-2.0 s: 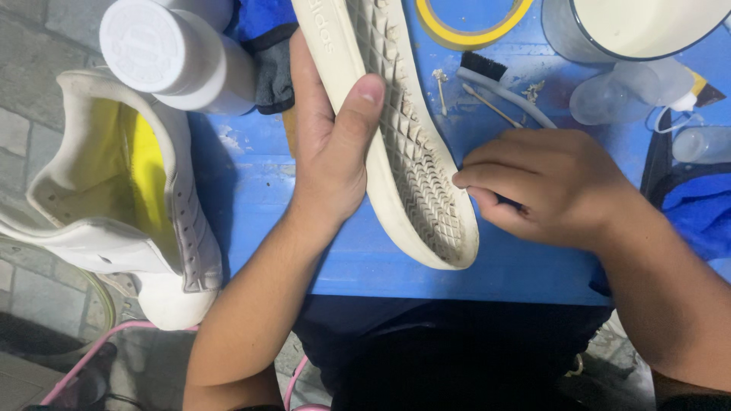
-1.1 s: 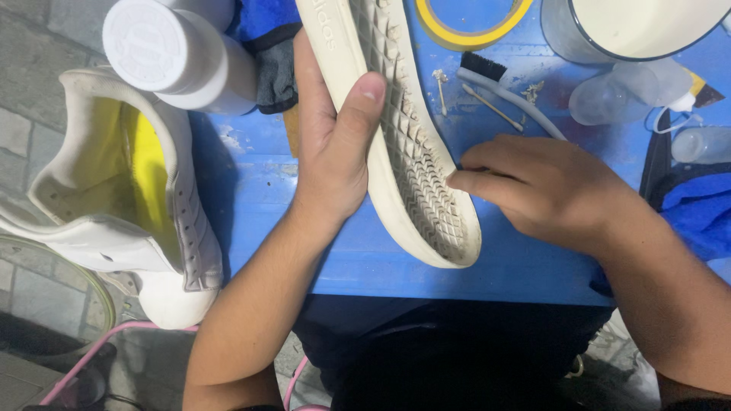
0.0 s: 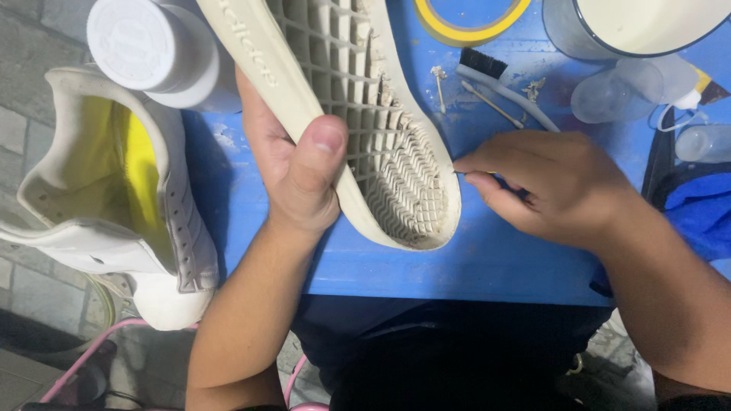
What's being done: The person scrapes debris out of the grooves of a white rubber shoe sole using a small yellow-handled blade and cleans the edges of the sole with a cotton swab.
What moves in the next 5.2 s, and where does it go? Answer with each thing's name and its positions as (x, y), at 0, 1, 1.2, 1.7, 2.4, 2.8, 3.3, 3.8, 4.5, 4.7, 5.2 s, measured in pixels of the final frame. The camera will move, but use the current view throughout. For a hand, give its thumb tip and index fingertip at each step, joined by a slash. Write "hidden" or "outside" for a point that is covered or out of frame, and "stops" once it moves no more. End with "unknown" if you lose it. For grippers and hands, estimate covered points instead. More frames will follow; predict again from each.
small yellow-handled blade: (506, 185) (510, 189) (510, 187) (511, 192) (500, 199) (487, 188) hidden hidden hidden (497, 197) hidden
left hand: (329, 134)/(280, 32) (349, 147)/(294, 47) (351, 148)/(295, 47) (358, 151)/(300, 48) (364, 153)/(304, 47) (361, 152)/(302, 47) (359, 151)/(298, 47) (358, 149)/(300, 49) (358, 149)/(297, 45) (360, 149)/(298, 45) (328, 140)/(261, 56)
right hand: (469, 180)/(465, 165) (472, 172)/(465, 166) (474, 172)/(466, 166) (470, 176)/(464, 166) (468, 173)/(469, 170) (464, 166)/(472, 176) (471, 206)/(489, 209) (477, 175)/(468, 169) (457, 170)/(482, 184) (467, 182)/(483, 191) (482, 185)/(479, 177)

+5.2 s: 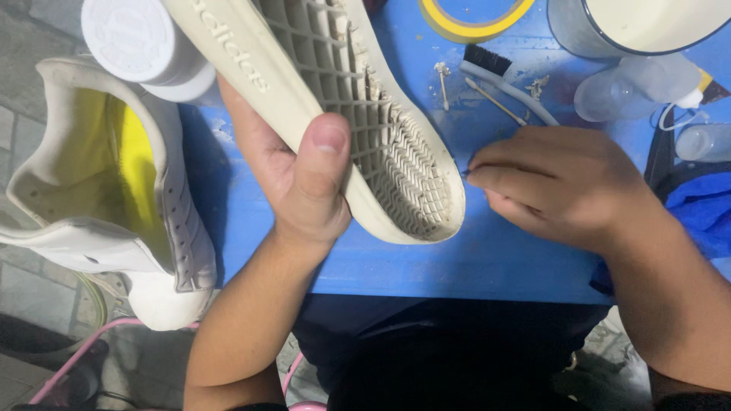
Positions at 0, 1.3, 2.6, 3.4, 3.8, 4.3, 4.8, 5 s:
white rubber shoe sole: (331, 82) (342, 80) (371, 87) (342, 75) (334, 77) stops
small yellow-handled blade: hidden (497, 185) (495, 166) (479, 189) (470, 200) stops
left hand: (331, 137)/(260, 50) (335, 108)/(250, 35) (355, 109)/(287, 19) (328, 63)/outside (303, 114)/outside (309, 109)/outside (305, 108)/outside (304, 108)/outside
right hand: (485, 183)/(482, 176) (478, 175)/(464, 165) (480, 181)/(475, 155) (471, 182)/(476, 174) (450, 203)/(446, 188) (441, 196)/(430, 183) stops

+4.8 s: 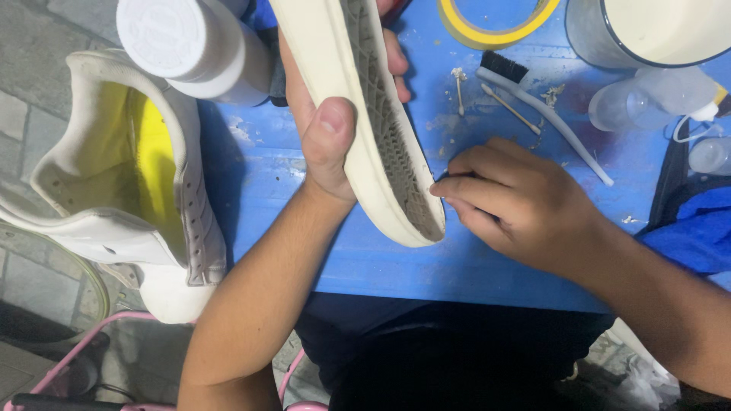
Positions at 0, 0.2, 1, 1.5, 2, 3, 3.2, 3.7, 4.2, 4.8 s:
small yellow-handled blade: (482, 211) (482, 212) (483, 190) hidden hidden (528, 147) (480, 171) (472, 180) (489, 189) (480, 198)
left hand: (332, 115)/(338, 2) (331, 114)/(342, 7) (333, 123)/(338, 5) (333, 121)/(338, 11) (331, 123)/(338, 8) (353, 144)/(357, 7) (348, 136)/(360, 4) (345, 150)/(371, 10) (342, 150)/(372, 9) (350, 157)/(375, 14)
right hand: (451, 204)/(439, 191) (452, 204)/(439, 192) (454, 192)/(445, 176) (451, 202)/(437, 190) (450, 192)/(439, 178) (497, 138)/(503, 123) (461, 182)/(456, 151) (454, 194)/(449, 167) (455, 181)/(454, 167) (448, 181)/(435, 167)

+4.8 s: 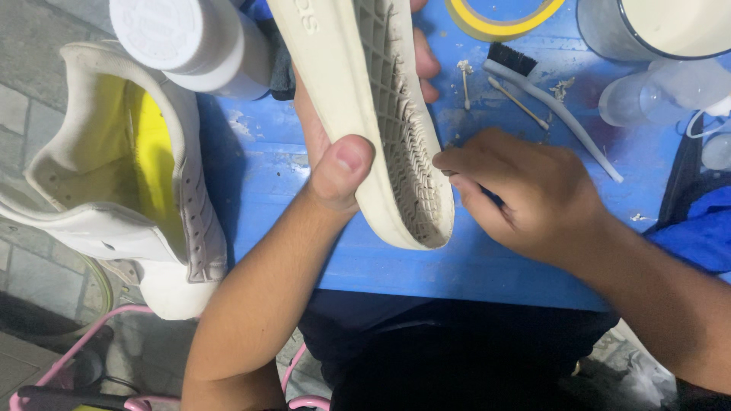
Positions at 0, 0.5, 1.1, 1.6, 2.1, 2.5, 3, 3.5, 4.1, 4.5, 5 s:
white rubber shoe sole: (371, 86) (370, 87) (371, 86) (372, 86) (371, 88) (310, 78) (262, 184) (340, 225) (407, 285) (410, 285) (401, 269)
small yellow-handled blade: (489, 194) (499, 201) (505, 211) (503, 209) (500, 212) (502, 177) (510, 169) (518, 154) (507, 156) (499, 158) (498, 150)
left hand: (356, 152)/(382, 0) (358, 155)/(386, 6) (360, 144)/outside (361, 144)/(363, 1) (367, 158)/(364, 2) (322, 173)/(355, 10) (357, 247)/(311, 33) (440, 289)/(382, 123) (463, 310)/(387, 312) (461, 307)/(398, 318) (457, 306)/(384, 283)
right hand: (455, 177)/(442, 162) (459, 191)/(446, 181) (479, 190)/(444, 164) (479, 191)/(444, 164) (476, 201)/(440, 165) (486, 193)/(493, 173) (493, 180)/(490, 164) (494, 172)/(502, 142) (490, 172)/(494, 151) (493, 165)/(497, 150) (491, 158)/(496, 141)

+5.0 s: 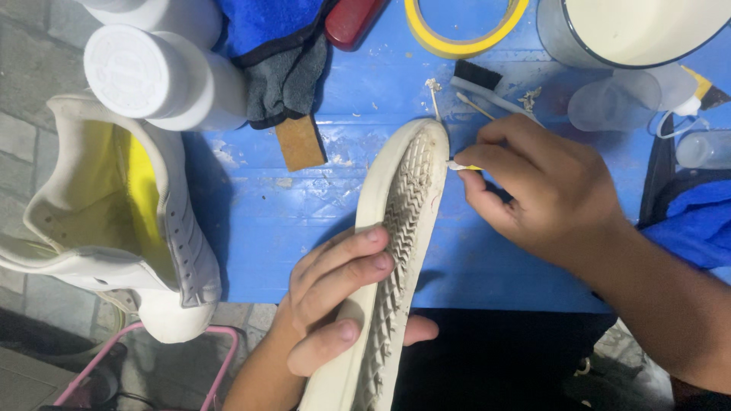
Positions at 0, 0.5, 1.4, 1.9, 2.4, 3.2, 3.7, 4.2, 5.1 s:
white rubber shoe sole: (377, 297) (366, 311) (368, 309) (344, 311) (323, 313) (324, 331) (324, 323) (353, 333) (344, 331)
small yellow-handled blade: (471, 168) (467, 167) (491, 174) (493, 169) (490, 168) (469, 192) (472, 191) (465, 194) (492, 205)
left hand: (438, 327)/(354, 317) (435, 375)/(265, 343) (445, 373)/(213, 274) (429, 353)/(201, 245) (409, 344)/(193, 220) (398, 382)/(185, 219) (449, 335)/(357, 164) (456, 303)/(393, 213) (461, 310)/(387, 207)
right hand: (466, 176)/(467, 160) (462, 176)/(461, 160) (460, 167)/(447, 153) (457, 154)/(448, 143) (454, 154)/(447, 138) (462, 200)/(447, 182) (466, 202)/(463, 188) (461, 204)/(465, 192) (462, 195)/(448, 181)

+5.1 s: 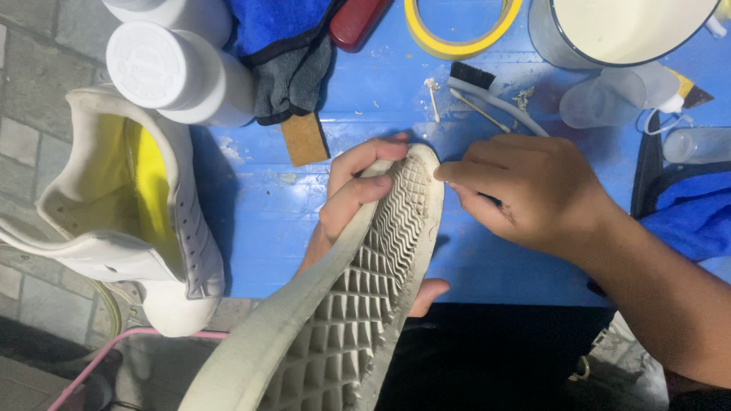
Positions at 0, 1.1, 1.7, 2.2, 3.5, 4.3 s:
small yellow-handled blade: (487, 198) hidden hidden (465, 175) hidden hidden
right hand: (459, 188)/(445, 175) (458, 186)/(449, 171) (463, 173)/(448, 159) (458, 182)/(455, 170) (468, 148)/(458, 135) (456, 175)/(440, 163)

